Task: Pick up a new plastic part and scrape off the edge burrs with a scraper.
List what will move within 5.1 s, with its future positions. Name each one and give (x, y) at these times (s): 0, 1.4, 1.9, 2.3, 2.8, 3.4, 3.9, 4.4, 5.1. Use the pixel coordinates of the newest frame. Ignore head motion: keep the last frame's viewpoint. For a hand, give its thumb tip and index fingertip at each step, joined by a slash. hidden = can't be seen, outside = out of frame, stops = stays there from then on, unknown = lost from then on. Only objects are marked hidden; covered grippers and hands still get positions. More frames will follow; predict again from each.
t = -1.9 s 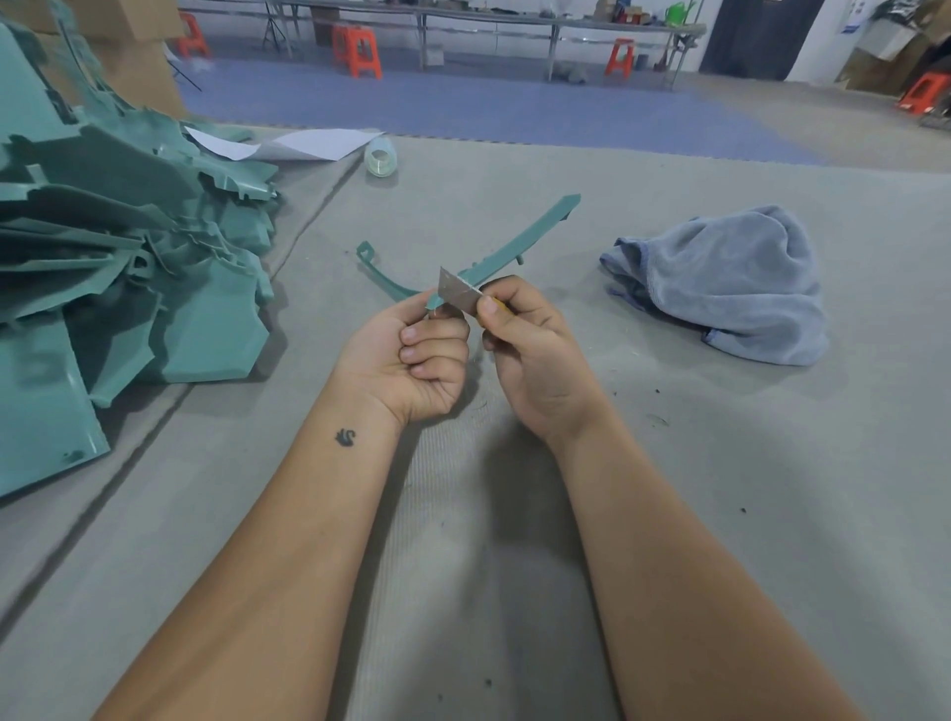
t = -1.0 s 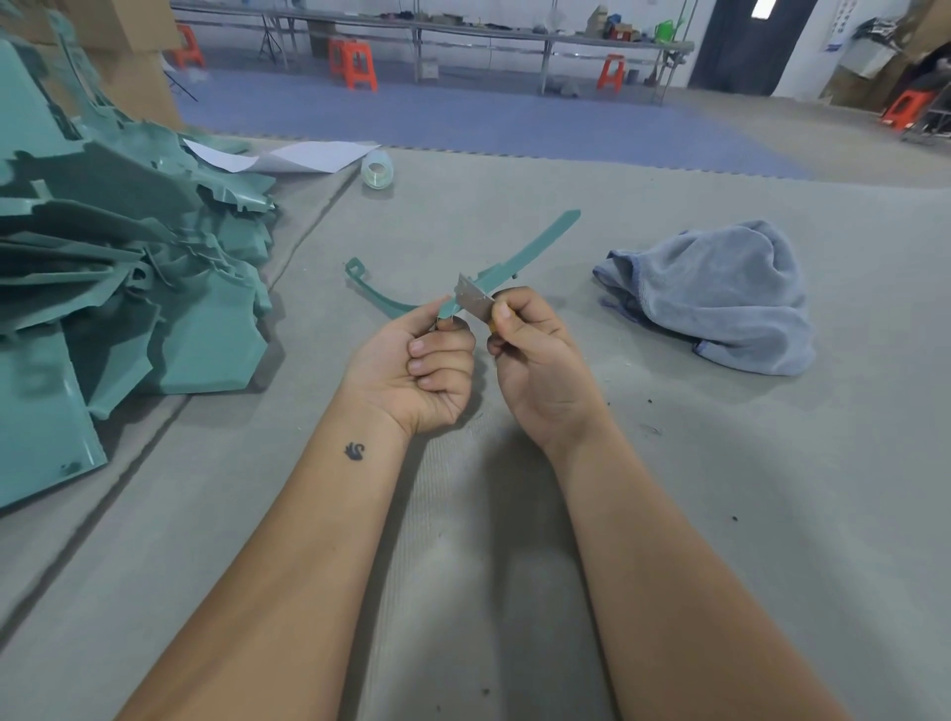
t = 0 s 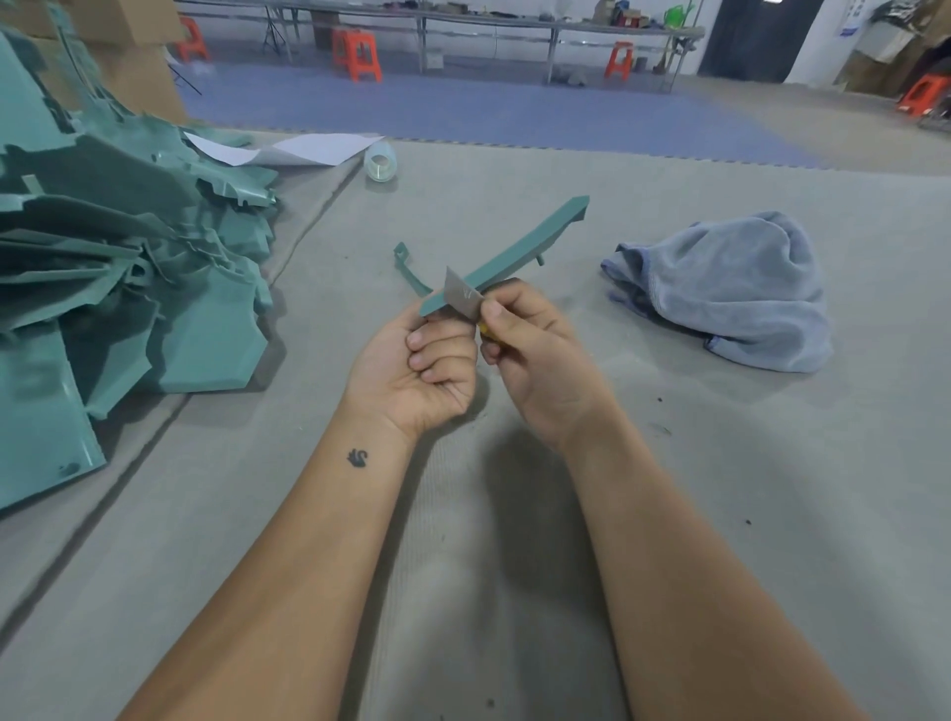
teal plastic part with curved arm: (495, 269) (506, 267) (474, 289) (491, 261) (494, 285) (492, 282) (502, 284) stops
yellow-handled scraper knife: (473, 308) (498, 297) (516, 290) (559, 268) (574, 261) (534, 227) (602, 252) (599, 257) (595, 263)
left hand: (452, 308)/(433, 325) (459, 306)/(446, 326) (424, 306)/(411, 288) (449, 253)/(426, 292) (455, 265)/(428, 311) (458, 267)/(434, 308) (460, 268)/(436, 309) (460, 269)/(436, 310) (457, 270)/(432, 317)
right hand: (483, 307)/(482, 313) (510, 293)/(509, 294) (522, 289)/(514, 292) (562, 260)/(548, 277) (549, 254)/(544, 293) (559, 255)/(551, 277) (626, 289)/(606, 294) (550, 286)/(540, 273) (610, 305)/(595, 304)

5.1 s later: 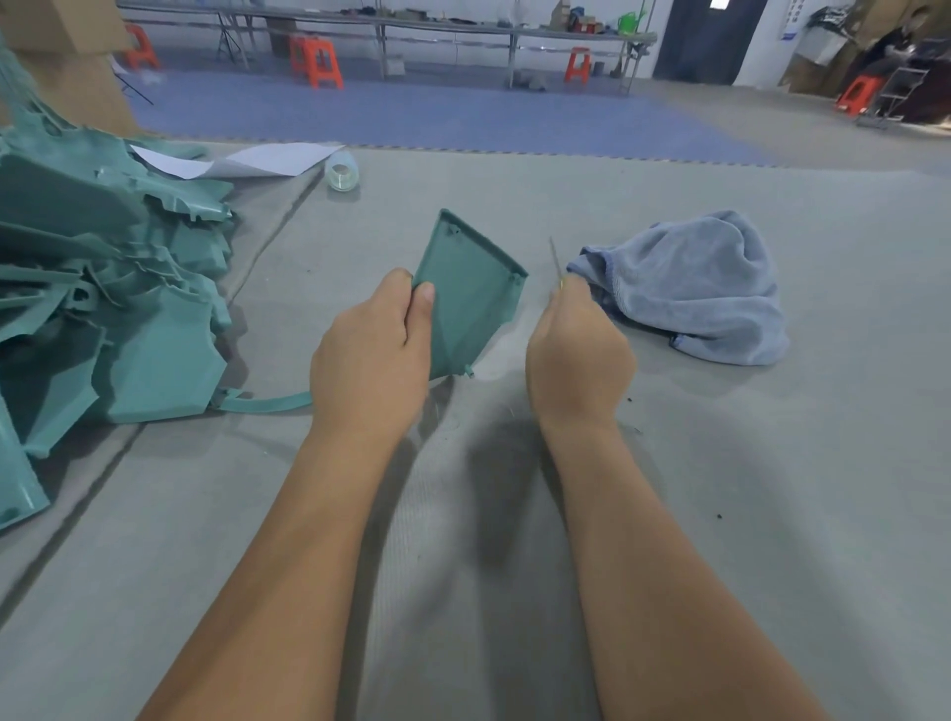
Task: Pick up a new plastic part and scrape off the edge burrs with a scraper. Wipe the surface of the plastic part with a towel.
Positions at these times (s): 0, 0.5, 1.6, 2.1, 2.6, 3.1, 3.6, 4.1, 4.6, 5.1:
teal plastic part with curved arm: (465, 294) (466, 296) (461, 296) (443, 283) (456, 293) (476, 290) (507, 336) (437, 339) (381, 221) (336, 233)
yellow-handled scraper knife: (559, 269) hidden (517, 264) (478, 247) (502, 278) (534, 307) (573, 342) (573, 342) hidden hidden
blue-grey towel: (688, 285) (688, 285) (688, 285) (688, 285) (688, 285) (688, 285) (688, 285) (660, 262) (600, 343) (599, 349)
left hand: (420, 282)/(397, 331) (422, 283)/(398, 328) (424, 284)/(400, 329) (423, 285)/(402, 330) (422, 287)/(402, 329) (428, 286)/(405, 325) (497, 386)/(481, 323) (368, 399)/(337, 401) (405, 314)/(421, 319) (411, 293)/(410, 290)
right hand: (576, 309)/(561, 309) (556, 328)/(543, 314) (519, 272)/(499, 278) (488, 254)/(462, 263) (501, 283)/(484, 288) (602, 301)/(569, 324) (656, 335)/(694, 274) (716, 242)/(707, 239) (437, 318)/(440, 338) (445, 349)/(451, 374)

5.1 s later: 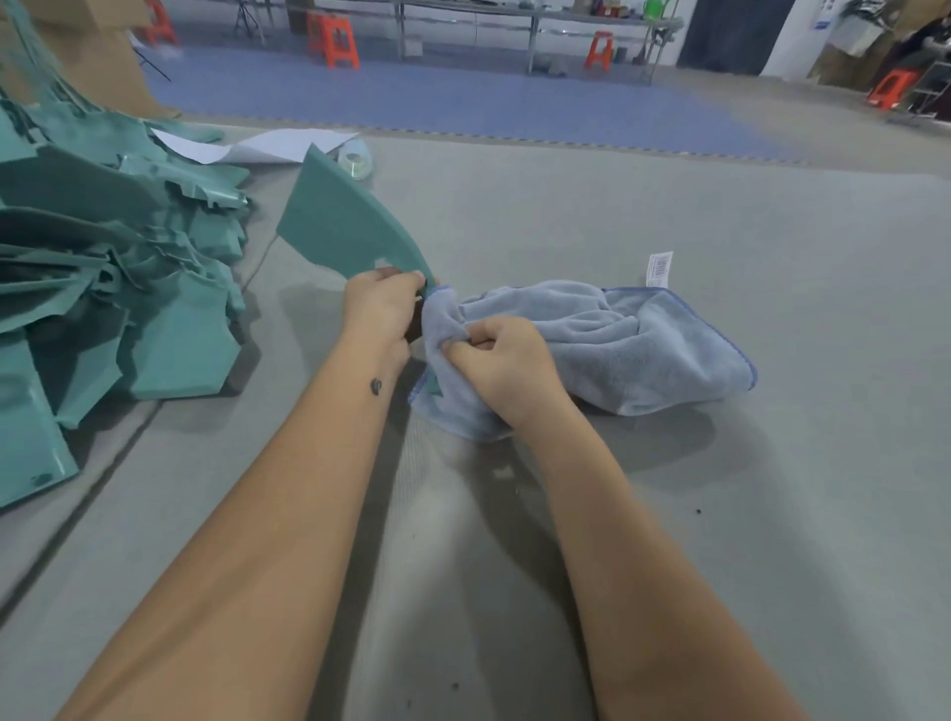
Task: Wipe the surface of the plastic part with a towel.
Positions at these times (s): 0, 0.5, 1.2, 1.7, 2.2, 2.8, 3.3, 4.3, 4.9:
teal plastic part with curved arm: (346, 226) (367, 198) (497, 195) (494, 191) (444, 214) (450, 259) (480, 222) (406, 305) (390, 315)
blue-grey towel: (594, 348) (594, 346) (610, 344) (614, 340) (611, 344) (608, 345) (620, 344) (575, 312) (552, 309)
left hand: (417, 286)/(415, 283) (441, 296)/(440, 291) (467, 325)/(435, 360) (469, 370)/(422, 378) (486, 369)/(471, 394) (443, 392)/(444, 393) (479, 343)/(481, 336) (442, 382)/(424, 417) (435, 383)/(425, 405)
right hand: (447, 342)/(451, 366) (446, 333)/(453, 358) (497, 301)/(478, 328) (510, 294)/(486, 309) (478, 301)/(460, 317) (476, 307)/(463, 333) (483, 281)/(511, 324) (441, 298)/(441, 319) (411, 296)/(411, 318)

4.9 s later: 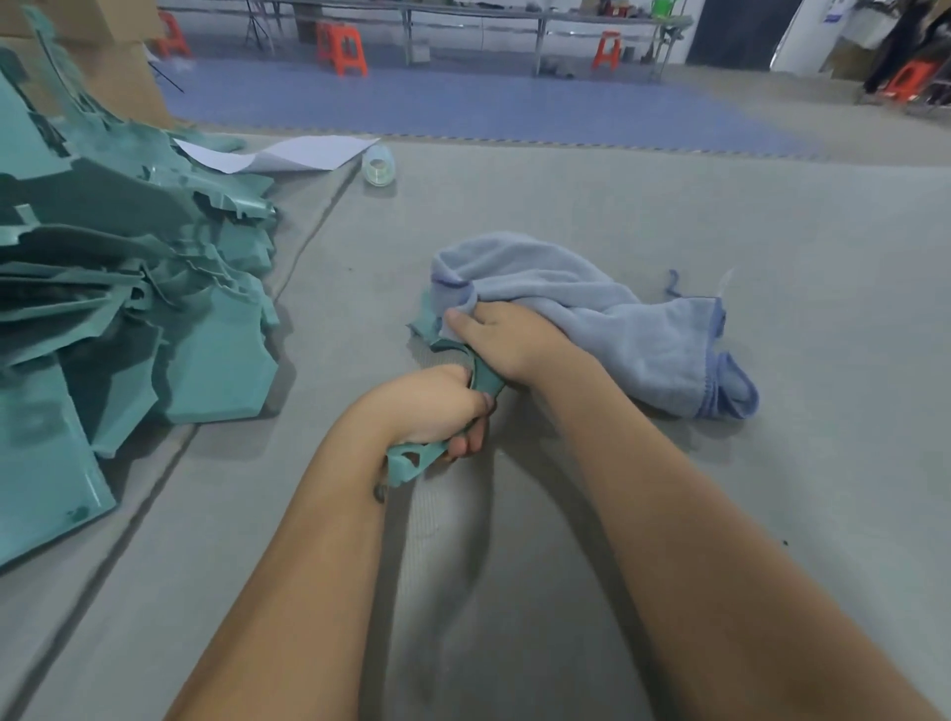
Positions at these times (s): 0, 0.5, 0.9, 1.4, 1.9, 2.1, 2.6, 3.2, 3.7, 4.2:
teal plastic part with curved arm: (434, 330) (473, 303) (444, 252) (580, 240) (553, 289) (545, 301) (533, 307) (546, 299) (544, 282) (493, 255)
blue-grey towel: (602, 320) (659, 316) (635, 331) (603, 338) (663, 286) (619, 306) (611, 307) (624, 333) (640, 325) (649, 344)
left hand: (482, 401)/(474, 426) (477, 394)/(477, 403) (480, 341)/(488, 354) (500, 364)/(515, 350) (437, 380)/(453, 374) (452, 375)/(444, 380) (464, 345)/(438, 384) (473, 351)/(444, 387) (474, 342)/(451, 383) (507, 307)/(530, 340)
right hand: (452, 309)/(449, 330) (586, 230)/(557, 258) (518, 303)/(502, 307) (585, 278)/(592, 256) (732, 233)/(674, 231) (637, 223)/(611, 220) (604, 269)/(591, 263) (655, 241)/(588, 264) (701, 285)/(665, 296) (534, 362)/(500, 361)

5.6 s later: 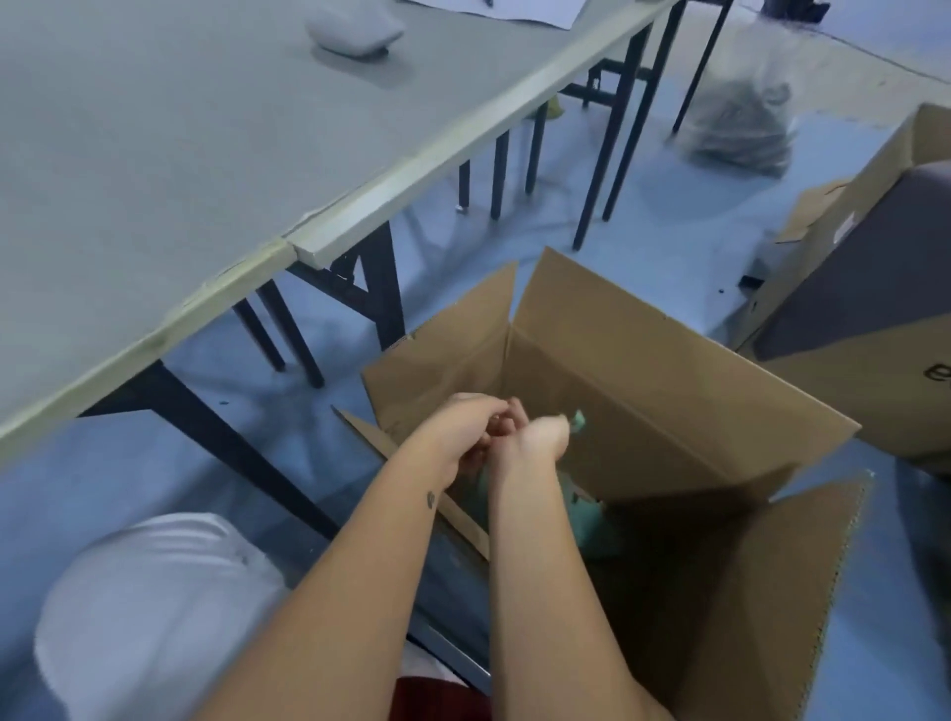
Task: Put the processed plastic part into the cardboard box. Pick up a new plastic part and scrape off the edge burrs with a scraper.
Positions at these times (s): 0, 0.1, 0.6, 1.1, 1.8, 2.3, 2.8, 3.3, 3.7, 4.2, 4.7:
left hand: (502, 408)/(518, 419) (490, 363)/(500, 373) outside outside outside outside outside unknown
right hand: (555, 410)/(522, 404) (526, 339)/(519, 332) outside outside outside outside outside outside outside outside outside

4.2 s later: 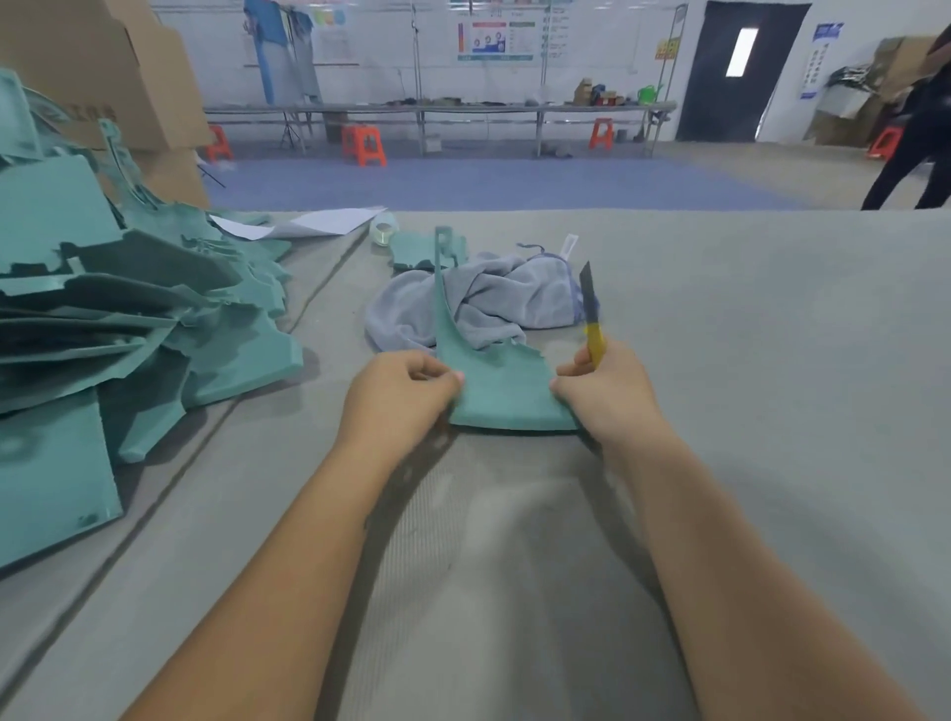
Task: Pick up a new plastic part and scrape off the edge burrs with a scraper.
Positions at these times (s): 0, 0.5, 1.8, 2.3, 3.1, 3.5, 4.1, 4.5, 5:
yellow-handled scraper knife: (593, 323) (621, 321) (564, 318) (537, 326) (528, 345) (530, 346) (536, 341) (571, 334) (544, 342)
teal plastic part with curved arm: (501, 387) (514, 412) (478, 280) (448, 246) (431, 268) (434, 261) (435, 219) (452, 195) (451, 248)
left hand: (461, 379)/(459, 385) (427, 387)/(469, 328) (519, 385)/(523, 425) (483, 360)/(480, 400) (451, 374)/(447, 414) (442, 357)/(455, 403) (450, 357)/(461, 370) (460, 361)/(454, 376) (454, 362)/(460, 382)
right hand: (560, 382)/(574, 364) (605, 350)/(606, 365) (509, 365)/(536, 366) (537, 322)/(545, 359) (524, 338)/(524, 355) (532, 341)/(521, 352) (537, 337)/(519, 350) (569, 331)/(555, 347) (547, 338)/(536, 357)

